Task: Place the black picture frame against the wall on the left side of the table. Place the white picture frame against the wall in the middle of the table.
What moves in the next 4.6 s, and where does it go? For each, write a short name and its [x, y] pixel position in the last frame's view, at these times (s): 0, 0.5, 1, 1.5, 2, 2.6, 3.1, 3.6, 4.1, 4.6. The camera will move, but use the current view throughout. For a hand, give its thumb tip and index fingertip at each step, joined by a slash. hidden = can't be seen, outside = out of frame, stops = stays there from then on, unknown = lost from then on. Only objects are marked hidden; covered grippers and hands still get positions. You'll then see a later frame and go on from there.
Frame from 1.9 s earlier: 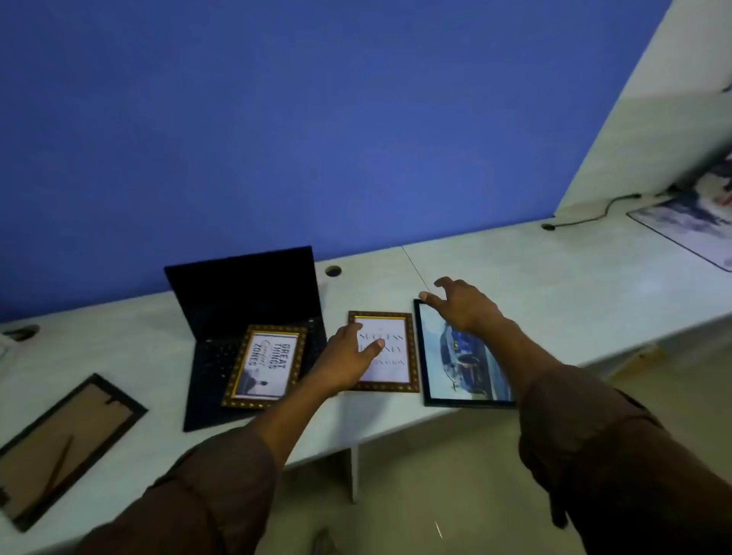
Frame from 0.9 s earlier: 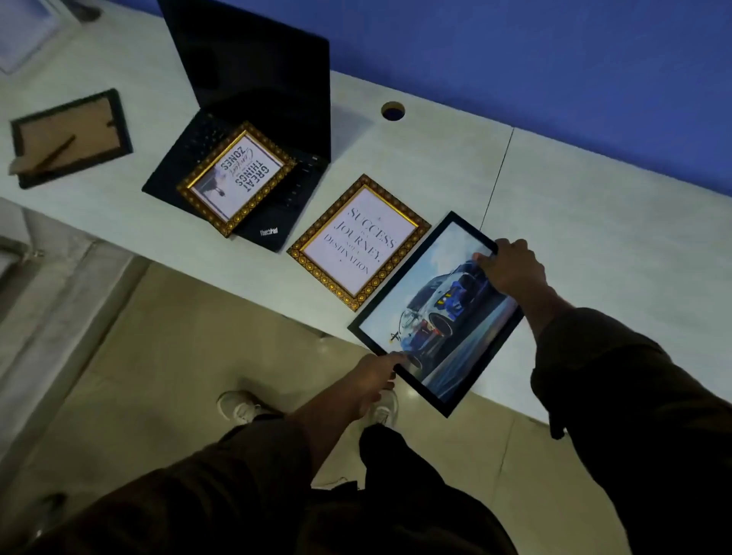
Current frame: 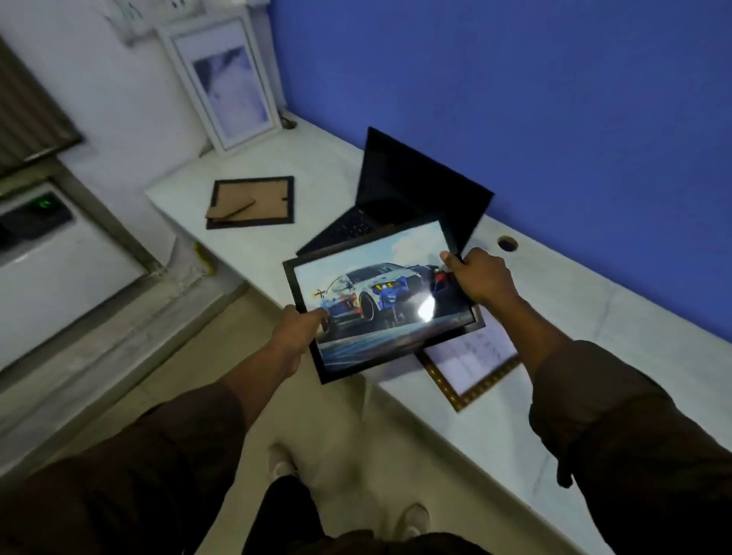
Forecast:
black picture frame with car photo: [383, 298] [228, 136] [220, 31] [288, 43] [330, 84] [350, 104] stops
white patterned "Small Steps" frame: [225, 82] [225, 82] [225, 82] [225, 82] [225, 82] [225, 82] [225, 82] [225, 82] [225, 82] [252, 125]
left hand: [328, 313]/[316, 313] [173, 141]/[171, 139] [162, 35]/[159, 31] [238, 49]/[238, 45] [296, 82]/[300, 85] [317, 95]/[323, 91] [312, 96]/[303, 94] [231, 104]/[219, 106] [190, 106]/[183, 112] [203, 122]/[204, 129]
right hand: [444, 251]/[462, 270] [312, 115]/[334, 153] [306, 15]/[327, 57] [346, 32]/[364, 61] [375, 87]/[381, 112] [375, 114]/[391, 131] [387, 103]/[421, 111] [307, 82]/[325, 80] [261, 75]/[265, 71] [253, 60]/[258, 61]

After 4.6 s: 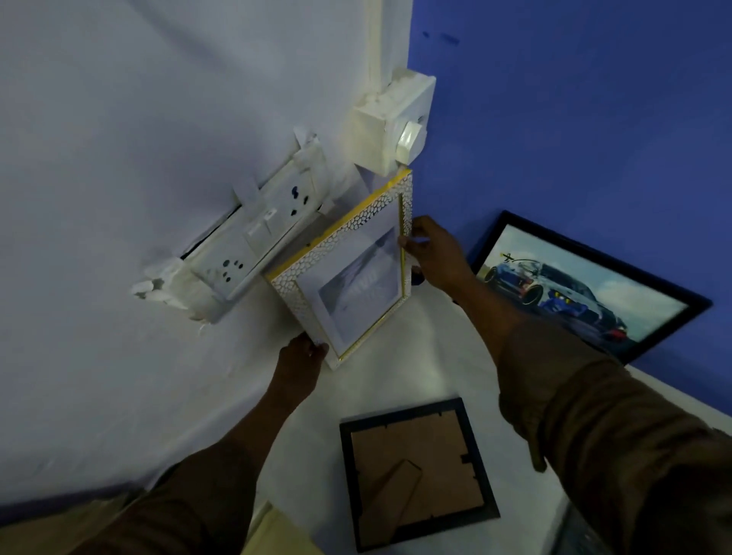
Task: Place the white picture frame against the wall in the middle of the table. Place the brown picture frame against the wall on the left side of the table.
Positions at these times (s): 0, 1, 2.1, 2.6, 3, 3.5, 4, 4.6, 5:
white patterned "Small Steps" frame: [352, 275] outside hidden hidden outside outside outside stops
left hand: [321, 346]/[320, 353] outside outside outside outside outside outside outside outside
right hand: [403, 241]/[406, 234] outside unknown

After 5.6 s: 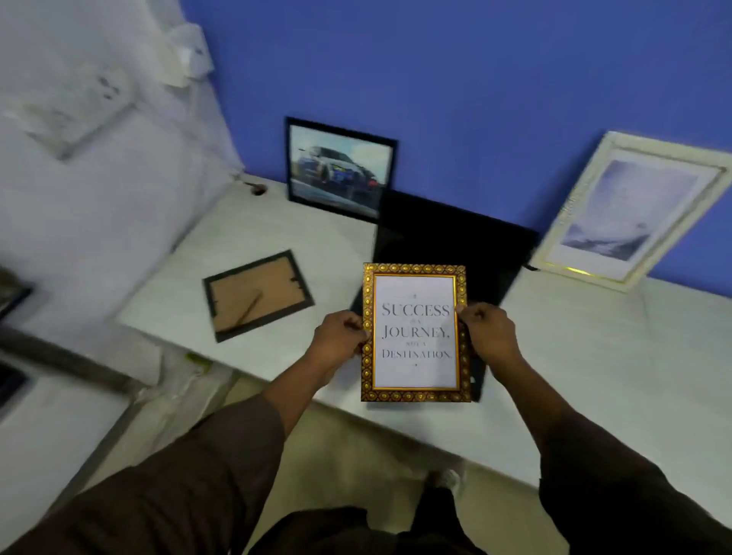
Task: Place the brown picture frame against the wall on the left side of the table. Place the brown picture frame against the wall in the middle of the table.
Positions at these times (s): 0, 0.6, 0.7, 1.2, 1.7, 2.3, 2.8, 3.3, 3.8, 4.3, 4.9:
gold-brown "Success is a Journey" frame: [415, 333] [246, 249] [233, 241] [202, 208] [199, 210] [195, 209] [192, 203] stops
dark brown "Stay Focused" frame: [257, 294] [257, 294] [257, 294] [257, 294] [257, 294] [257, 294] [257, 294] [268, 304] [248, 256] [275, 262] [412, 319]
left hand: [367, 336]/[367, 336] [175, 266]/[176, 267] [164, 255]/[164, 258] [152, 222]/[153, 226] [158, 224]/[157, 226] [162, 219]/[156, 223] [197, 269]/[190, 278] [236, 305]/[215, 309] [217, 285]/[215, 265] [230, 283]/[235, 268] [361, 307]/[385, 317]
right hand: [460, 306]/[458, 322] [268, 204]/[274, 220] [254, 194]/[260, 209] [219, 160]/[223, 169] [217, 173]/[222, 182] [210, 178]/[215, 177] [261, 242]/[275, 236] [285, 271]/[289, 277] [256, 223]/[260, 229] [317, 232]/[313, 247] [477, 317]/[452, 326]

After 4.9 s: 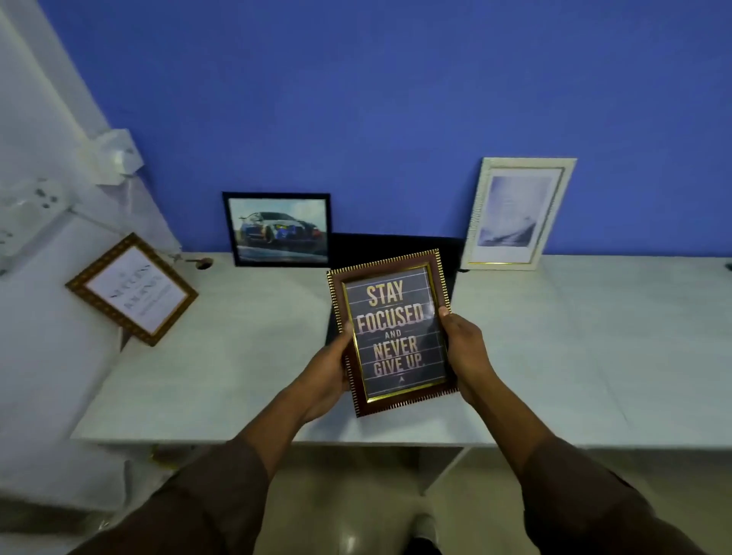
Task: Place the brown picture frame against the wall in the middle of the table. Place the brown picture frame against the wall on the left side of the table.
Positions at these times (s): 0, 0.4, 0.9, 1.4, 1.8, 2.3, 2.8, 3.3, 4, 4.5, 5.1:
dark brown "Stay Focused" frame: [392, 332] [487, 317] [526, 306] [534, 307] [531, 309] [535, 313] stops
gold-brown "Great Things" frame: [400, 332] [400, 332] [400, 332] [400, 332] [400, 332] [400, 332] [400, 332] [400, 332] [385, 338] [320, 330] [260, 304]
left hand: [354, 328]/[373, 332] [450, 290]/[473, 306] [497, 278]/[513, 294] [511, 279]/[533, 289] [509, 280]/[528, 290] [471, 293]/[485, 309] [363, 329]/[382, 341] [353, 335]/[355, 346] [355, 321]/[355, 332] [282, 303]/[285, 309] [201, 293]/[235, 297]
right hand: [445, 309]/[428, 324] [551, 300]/[526, 311] [585, 285]/[566, 296] [591, 286]/[570, 287] [590, 287]/[568, 291] [592, 326]/[582, 340] [485, 338]/[477, 351] [438, 351]/[442, 354] [405, 335]/[404, 333] [334, 292]/[330, 303] [291, 266]/[279, 280]

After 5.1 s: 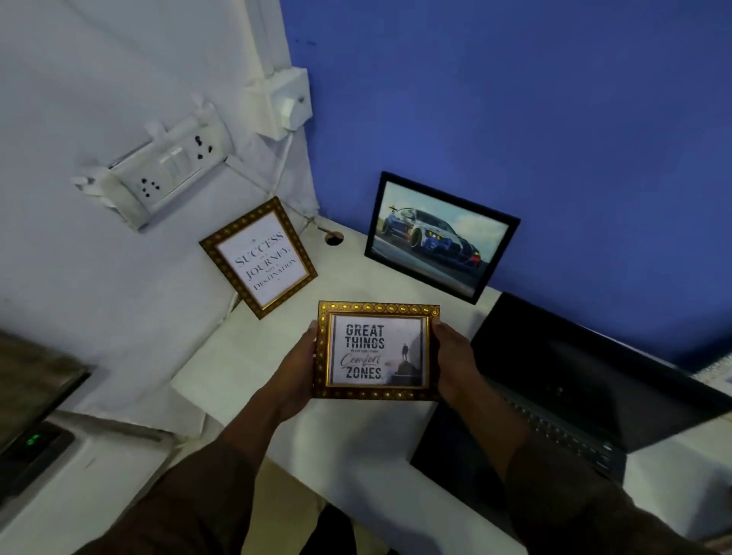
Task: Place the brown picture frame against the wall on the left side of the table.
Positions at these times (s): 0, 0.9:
gold-brown "Great Things" frame: [376, 350] [345, 308]
left hand: [317, 322]/[351, 334] [289, 272]/[321, 286]
right hand: [433, 320]/[411, 331] [396, 262]/[370, 278]

